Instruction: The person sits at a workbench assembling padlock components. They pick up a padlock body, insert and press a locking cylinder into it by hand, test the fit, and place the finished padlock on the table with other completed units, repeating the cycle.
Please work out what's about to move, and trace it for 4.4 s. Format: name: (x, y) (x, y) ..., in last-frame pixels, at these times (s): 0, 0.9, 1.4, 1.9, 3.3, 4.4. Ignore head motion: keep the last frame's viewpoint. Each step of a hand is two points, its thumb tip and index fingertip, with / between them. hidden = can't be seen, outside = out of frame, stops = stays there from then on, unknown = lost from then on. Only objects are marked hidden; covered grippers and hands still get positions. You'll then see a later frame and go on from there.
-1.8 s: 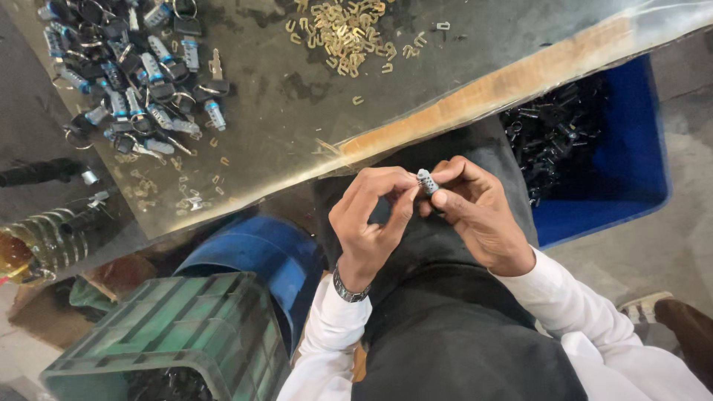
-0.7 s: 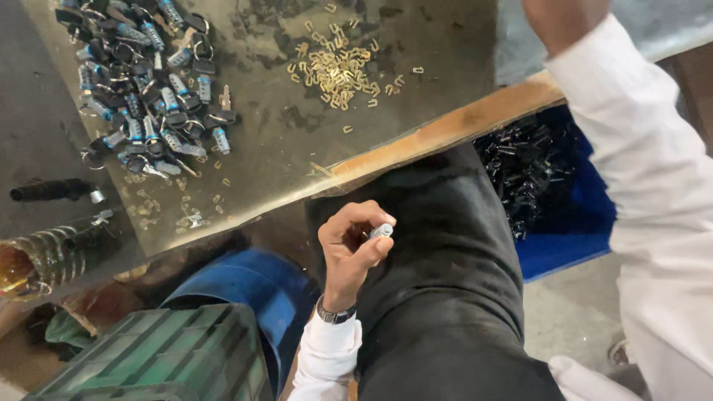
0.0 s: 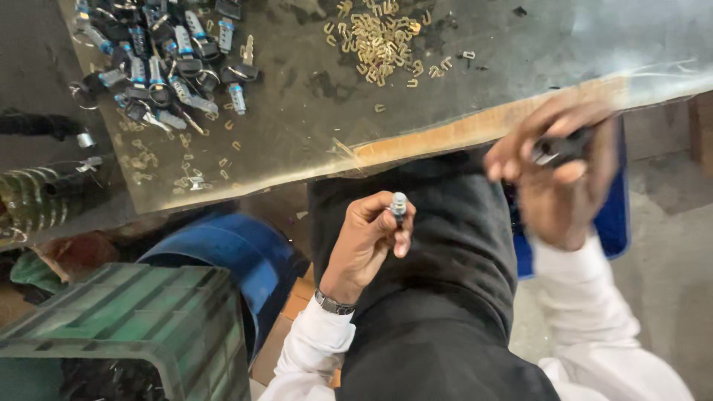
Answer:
silver and blue lock cylinder with keys: (399, 206) (429, 213) hidden hidden hidden hidden
black lock body: (560, 146) (461, 208) hidden hidden hidden hidden
silver and blue lock cylinder with keys: (237, 96) (237, 96) (237, 96) (237, 96) (439, 177) (423, 204)
left hand: (387, 212)/(408, 210) (412, 222)/(413, 210) (453, 213)/(447, 176) (247, 143)/(236, 125) (371, 203)/(368, 191) (403, 204)/(399, 195)
right hand: (580, 168)/(563, 139) (453, 189)/(459, 193) (573, 175)/(565, 168) (487, 185)/(476, 176) (449, 187)/(424, 189) (423, 217)/(431, 205)

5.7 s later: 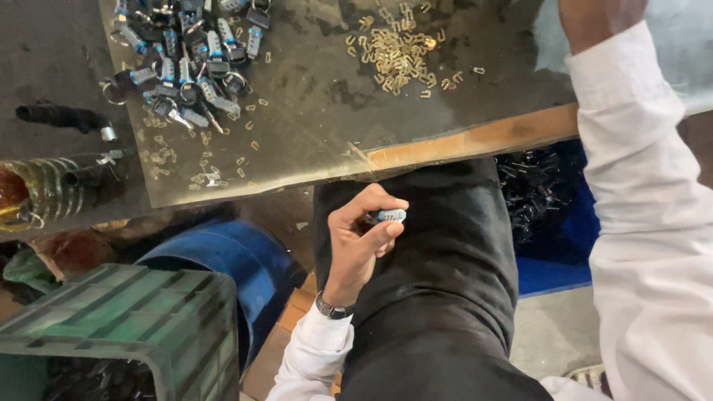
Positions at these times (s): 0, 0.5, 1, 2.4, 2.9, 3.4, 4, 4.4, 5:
silver and blue lock cylinder with keys: (389, 216) (418, 234) (423, 258) (402, 232) hidden hidden hidden hidden hidden
silver and blue lock cylinder with keys: hidden hidden hidden hidden hidden hidden (367, 128) (403, 163) (465, 192)
left hand: (401, 225)/(401, 209) (427, 237)/(447, 221) (447, 246)/(463, 242) (407, 239)/(407, 230) (347, 162)/(353, 131) (272, 129)/(272, 76) (348, 139)/(353, 118) (415, 199)/(417, 181) (417, 178)/(416, 168)

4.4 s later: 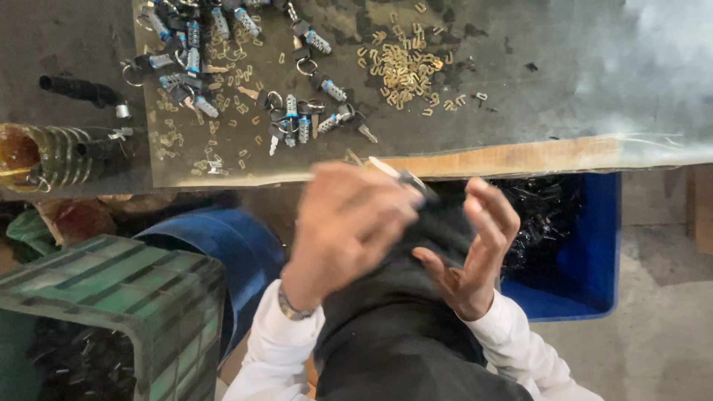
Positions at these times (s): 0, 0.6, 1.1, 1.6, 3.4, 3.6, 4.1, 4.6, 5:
silver and blue lock cylinder with keys: (399, 178) (461, 213) (446, 214) (436, 218) (384, 203) (386, 226) (434, 238) (432, 244) (498, 245)
black lock body: hidden hidden hidden hidden (543, 26) (520, 161) (470, 241) (465, 246) (525, 252)
left hand: (406, 215)/(409, 199) (414, 193)/(414, 183) (423, 218)/(419, 211) (423, 217)/(419, 209) (367, 210)/(396, 195) (376, 227)/(403, 216) (421, 241)/(425, 246) (420, 250)/(413, 244) (465, 271)/(470, 236)
right hand: (434, 232)/(439, 219) (459, 224)/(445, 211) (463, 219)/(442, 217) (449, 222)/(443, 217) (515, 40)/(560, 11) (497, 175)/(537, 141) (493, 234)/(485, 225) (463, 232)/(465, 238) (537, 227)/(531, 238)

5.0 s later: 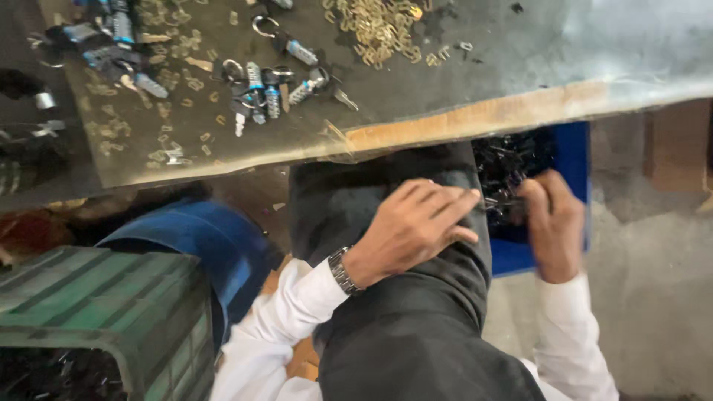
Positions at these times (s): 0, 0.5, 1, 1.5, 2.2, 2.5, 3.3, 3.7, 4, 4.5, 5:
silver and blue lock cylinder with keys: (303, 90) (309, 101) (428, 203) (428, 187) (413, 191) (415, 194) (420, 205) (391, 212) (377, 209) (376, 172) (402, 195)
black lock body: hidden hidden hidden hidden hidden hidden hidden hidden hidden (520, 102) (460, 189)
left hand: (465, 234)/(468, 198) (314, 105)/(305, 94) (344, 90)/(376, 40) (378, 160)/(364, 118) (399, 192)/(397, 183) (402, 195)/(399, 183) (417, 210)/(420, 185) (402, 219)/(395, 203) (389, 215)/(382, 201) (358, 185)/(384, 160) (387, 204)/(399, 209)
right hand: (528, 180)/(522, 193) (450, 190)/(456, 172) (417, 206)/(399, 197) (432, 191)/(406, 192) (409, 211)/(404, 195) (419, 209)/(407, 204) (411, 223)/(417, 211) unknown

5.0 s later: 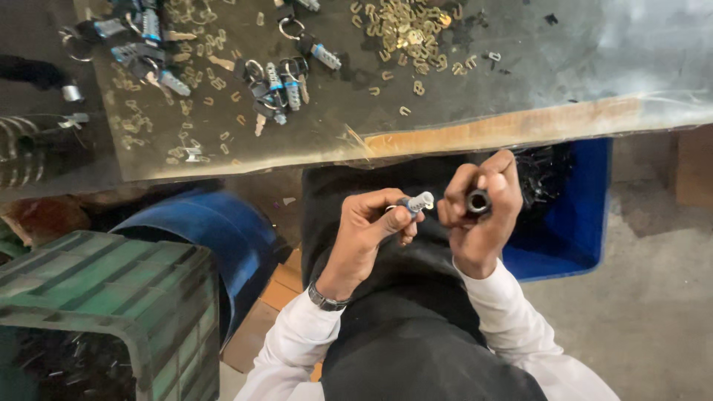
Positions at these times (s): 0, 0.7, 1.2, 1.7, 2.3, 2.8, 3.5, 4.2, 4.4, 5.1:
black lock body: (478, 202) (451, 222) hidden hidden hidden hidden hidden hidden hidden hidden
silver and blue lock cylinder with keys: (324, 56) (324, 56) (322, 61) (423, 209) (442, 195) (420, 205) (425, 209) (428, 212) (430, 234) (389, 242)
silver and blue lock cylinder with keys: (293, 94) (293, 94) (299, 116) (306, 145) stops
left hand: (402, 213)/(413, 218) (436, 241)/(447, 226) (315, 97)/(321, 59) (428, 206)/(419, 151) (357, 171)/(351, 171) (400, 205)/(401, 195) (403, 213)/(401, 200) (416, 215)/(413, 199) (423, 234)/(425, 214) (402, 253)/(402, 232)
right hand: (500, 173)/(486, 184) (450, 200)/(454, 216) (522, 188)/(529, 180) (404, 220)/(403, 201) (443, 208)/(434, 200) (427, 210)/(422, 199) (428, 220)/(438, 210) (424, 225)/(441, 215) (424, 242)/(439, 223) unknown

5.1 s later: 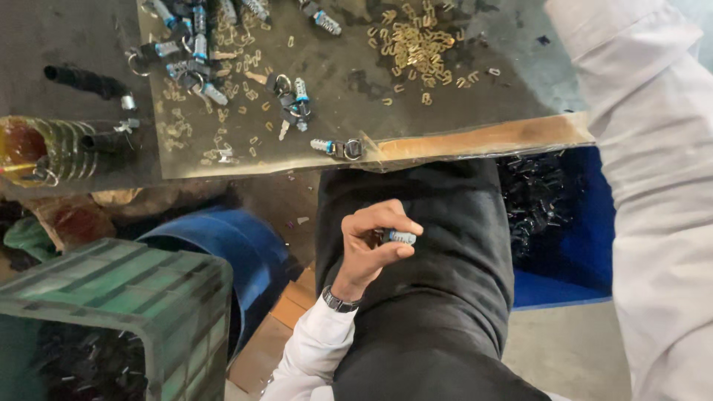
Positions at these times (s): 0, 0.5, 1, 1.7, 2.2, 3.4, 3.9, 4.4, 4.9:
silver and blue lock cylinder with keys: (400, 237) (405, 200) (427, 222) (448, 229) (470, 239) (450, 236) stops
black lock body: hidden (540, 157) (478, 218) (487, 229) (494, 237) (462, 236) stops
black-headed key on a ring: hidden hidden hidden hidden hidden (401, 246) (408, 242) (424, 238) (431, 238)
left hand: (412, 250)/(413, 230) (392, 209)/(415, 190) (421, 227)/(429, 226) (431, 235)/(433, 224) (458, 240)/(461, 233) (403, 244)/(406, 245) (409, 242)/(412, 245) (423, 238)/(417, 236) (428, 242)/(422, 242)

